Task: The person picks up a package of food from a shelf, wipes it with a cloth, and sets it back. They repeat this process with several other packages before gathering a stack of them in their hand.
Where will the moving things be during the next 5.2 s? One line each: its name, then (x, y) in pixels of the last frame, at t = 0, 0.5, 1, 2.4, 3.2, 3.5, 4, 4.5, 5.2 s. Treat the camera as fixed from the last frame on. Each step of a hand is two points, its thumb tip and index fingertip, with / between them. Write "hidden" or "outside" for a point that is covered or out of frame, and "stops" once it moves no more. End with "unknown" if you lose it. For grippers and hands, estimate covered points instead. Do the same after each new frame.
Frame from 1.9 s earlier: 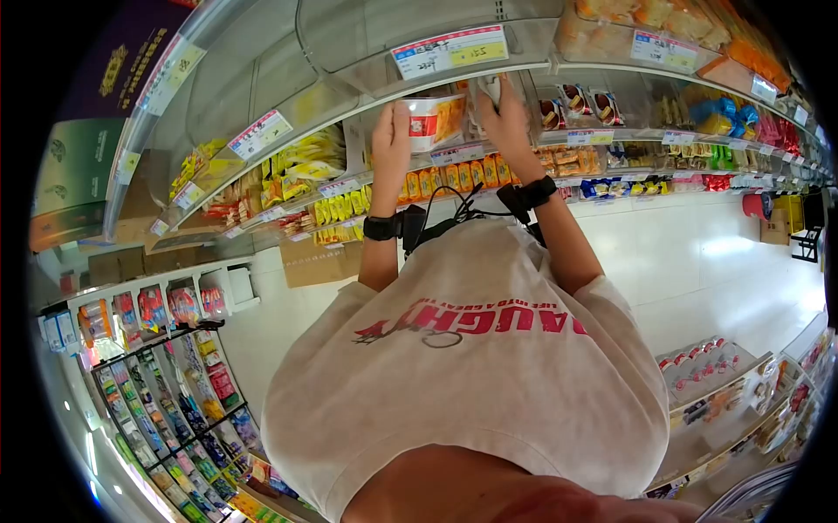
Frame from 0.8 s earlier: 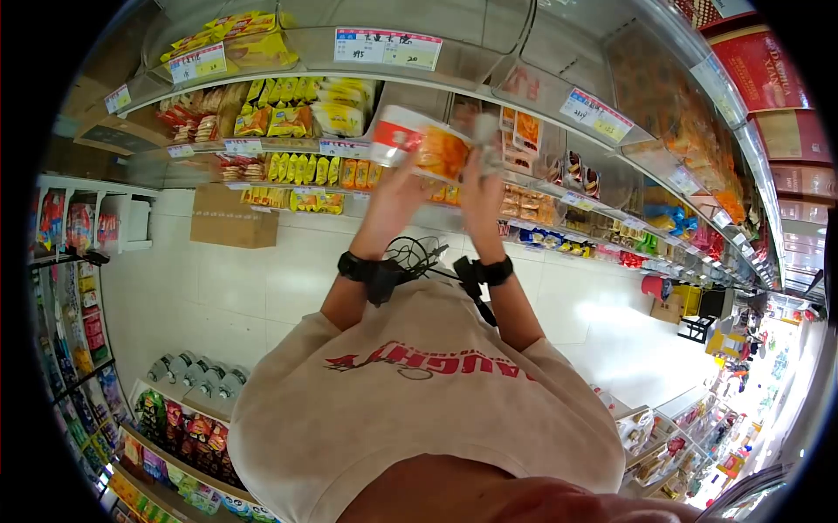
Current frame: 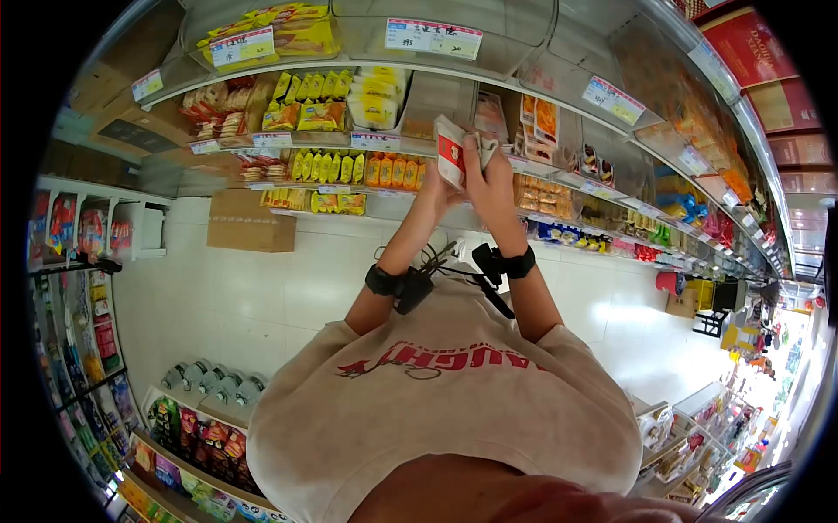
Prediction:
grey cleaning cloth: (486, 148) (506, 198) (573, 159) (614, 240) (531, 226) (505, 222) (539, 183) (578, 174) (536, 134)
orange and white snack package: (452, 152) (478, 149) (536, 174) (594, 219) (488, 172) (493, 158) (503, 220) (530, 140) hidden
left hand: (436, 161)/(462, 153) (460, 148)/(468, 150) (551, 163)/(559, 158) (612, 236)/(598, 215) (489, 173)/(498, 161) (503, 170)/(498, 163) (507, 227)/(512, 213) (532, 150)/(531, 137) (502, 132)/(507, 112)
right hand: (466, 144)/(466, 140) (529, 169)/(523, 155) (556, 203)/(563, 167) (608, 229)/(598, 226) (544, 245)/(534, 230) (518, 194)/(506, 193) (545, 190)/(545, 182) (567, 176)/(587, 155) (532, 150)/(543, 123)

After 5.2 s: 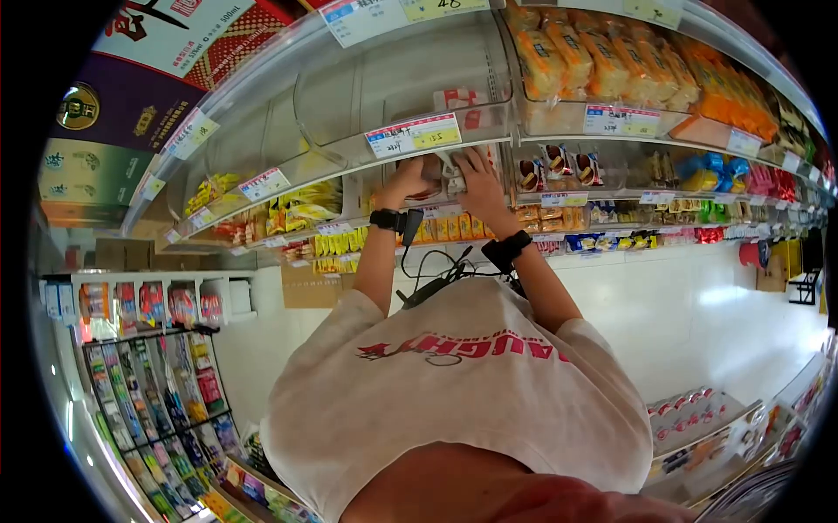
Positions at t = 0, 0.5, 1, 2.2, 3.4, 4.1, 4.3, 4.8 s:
grey cleaning cloth: (454, 171) (452, 175) (465, 192) (463, 281) (520, 250) (377, 270) (389, 272) (361, 273)
orange and white snack package: hidden hidden (411, 168) (450, 227) (474, 261) (365, 235) (349, 241) (314, 245)
left hand: (434, 179)/(434, 156) (436, 181)/(434, 157) (416, 175)/(407, 152) (410, 225)/(450, 211) (472, 269)/(470, 255) (356, 250)/(380, 239) (350, 252)/(369, 245) (309, 249)/(329, 224)
right hand: (459, 189)/(456, 157) (464, 188)/(455, 154) (459, 192)/(467, 162) (473, 302)/(464, 266) (515, 229)/(505, 226) (379, 283)/(368, 242) (374, 271)/(392, 248) (348, 270)/(363, 261)

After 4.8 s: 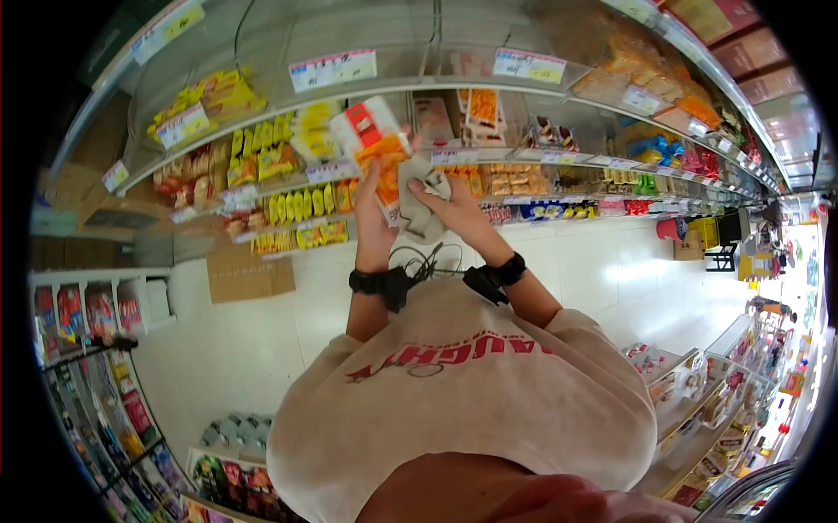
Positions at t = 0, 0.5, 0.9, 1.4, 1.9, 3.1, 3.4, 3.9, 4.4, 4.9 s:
grey cleaning cloth: (420, 196) (380, 186) (445, 176) (448, 144) (512, 135) (479, 128) (478, 126) (482, 126) (515, 121) (413, 135)
orange and white snack package: (378, 154) (372, 146) (416, 172) (448, 174) (478, 177) (490, 108) stops
orange and white snack package: hidden hidden hidden hidden hidden hidden hidden hidden (460, 120) (421, 112)
left hand: (376, 157)/(394, 135) (340, 149)/(377, 125) (412, 161)/(420, 174) (442, 188)/(445, 167) (476, 172)/(478, 163) (429, 138)/(429, 114) (439, 142)/(436, 112) (440, 134)/(435, 113) (472, 105)/(462, 107) (368, 106)/(409, 104)
right hand: (412, 190)/(417, 186) (385, 217)/(376, 178) (449, 150)/(443, 149) (438, 145)/(448, 122) (504, 139)/(509, 127) (483, 143)/(485, 113) (482, 144)/(485, 114) (485, 146)/(487, 116) (506, 118)/(508, 111) (411, 167)/(398, 134)

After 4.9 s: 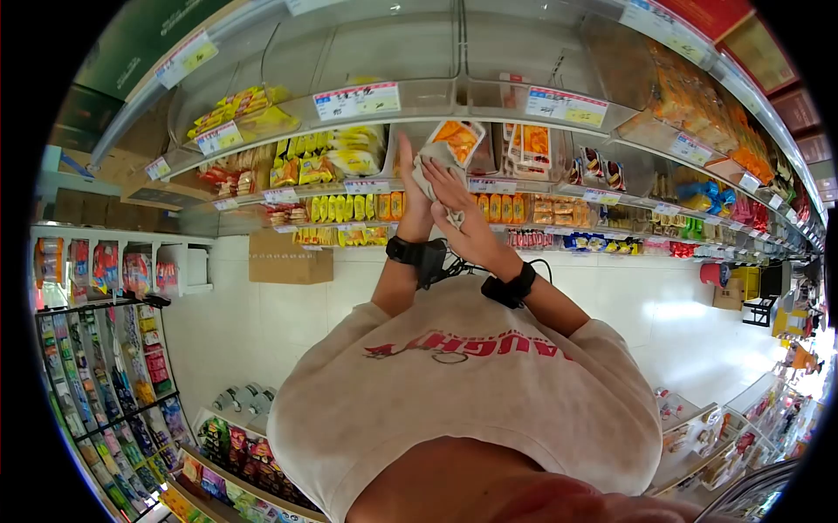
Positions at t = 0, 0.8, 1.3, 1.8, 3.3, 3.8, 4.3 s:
grey cleaning cloth: (437, 173) (496, 196) (532, 241) (575, 196) (558, 209) (547, 197) (518, 173)
orange and white snack package: (453, 144) (464, 182) (512, 183) (578, 177) (533, 213) (510, 182) (506, 169)
left hand: (397, 135)/(443, 133) (442, 167)/(456, 164) (493, 160)/(520, 157) (553, 162)/(579, 169) (548, 223)/(555, 189) (490, 219)/(494, 196) (502, 172)/(518, 164)
right hand: (433, 206)/(423, 170) (499, 184)/(493, 174) (520, 232)/(522, 200) (562, 208)/(571, 176) (562, 187)/(543, 185) (536, 180)/(532, 181) (508, 189)/(523, 162)

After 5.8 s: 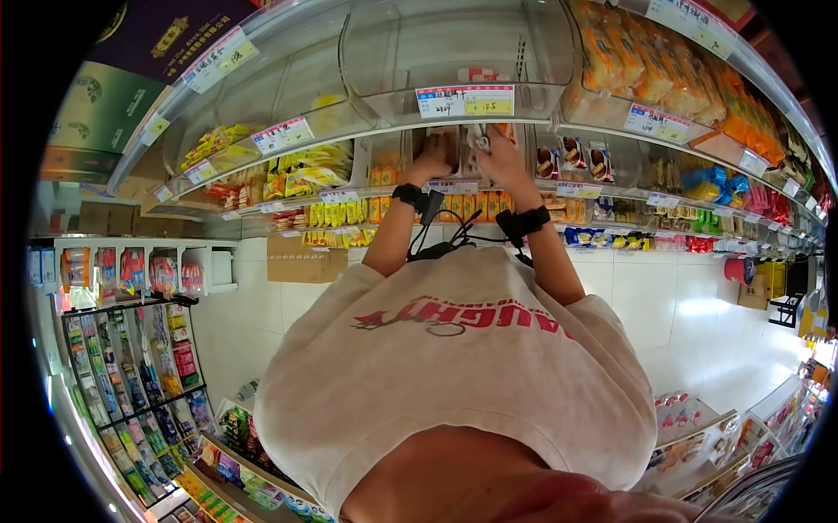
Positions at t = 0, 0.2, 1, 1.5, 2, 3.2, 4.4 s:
grey cleaning cloth: (481, 140) (482, 142) (419, 147) (360, 183) (483, 161) (508, 186) (557, 238)
orange and white snack package: hidden hidden (403, 175) (396, 169) (420, 200) (520, 186) (538, 230)
left hand: (447, 163)/(451, 133) (451, 158)/(451, 135) (372, 155)/(408, 147) (340, 179)/(373, 170) (405, 199)/(408, 189) (498, 191)/(509, 174) (530, 233)/(524, 200)
right hand: (474, 143)/(480, 130) (472, 141)/(479, 129) (410, 165)/(423, 147) (369, 218)/(364, 189) (469, 174)/(487, 160) (502, 203)/(517, 171) (563, 210)/(546, 212)

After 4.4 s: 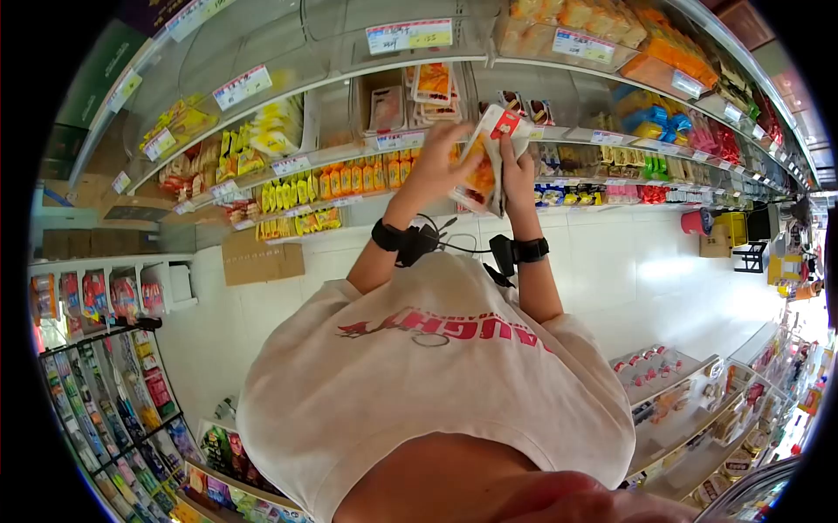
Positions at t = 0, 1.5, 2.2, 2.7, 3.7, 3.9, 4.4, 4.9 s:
grey cleaning cloth: (507, 163) (432, 138) (437, 147) (426, 137) (411, 174) (450, 174) (529, 181) (440, 195)
orange and white snack package: (487, 160) (413, 99) (436, 96) stops
left hand: (479, 155)/(470, 126) (409, 95)/(410, 102) (412, 91)/(408, 88) (414, 134)/(410, 126) (395, 154)/(391, 129) (424, 144)/(424, 131) (481, 181)/(506, 203) (422, 185)/(429, 180)
right hand: (509, 135)/(493, 143) (425, 139)/(436, 142) (425, 124)/(433, 119) (431, 113)/(427, 114) (431, 156)/(430, 152) (475, 166)/(473, 166) (527, 195)/(525, 187) (462, 185)/(465, 162)

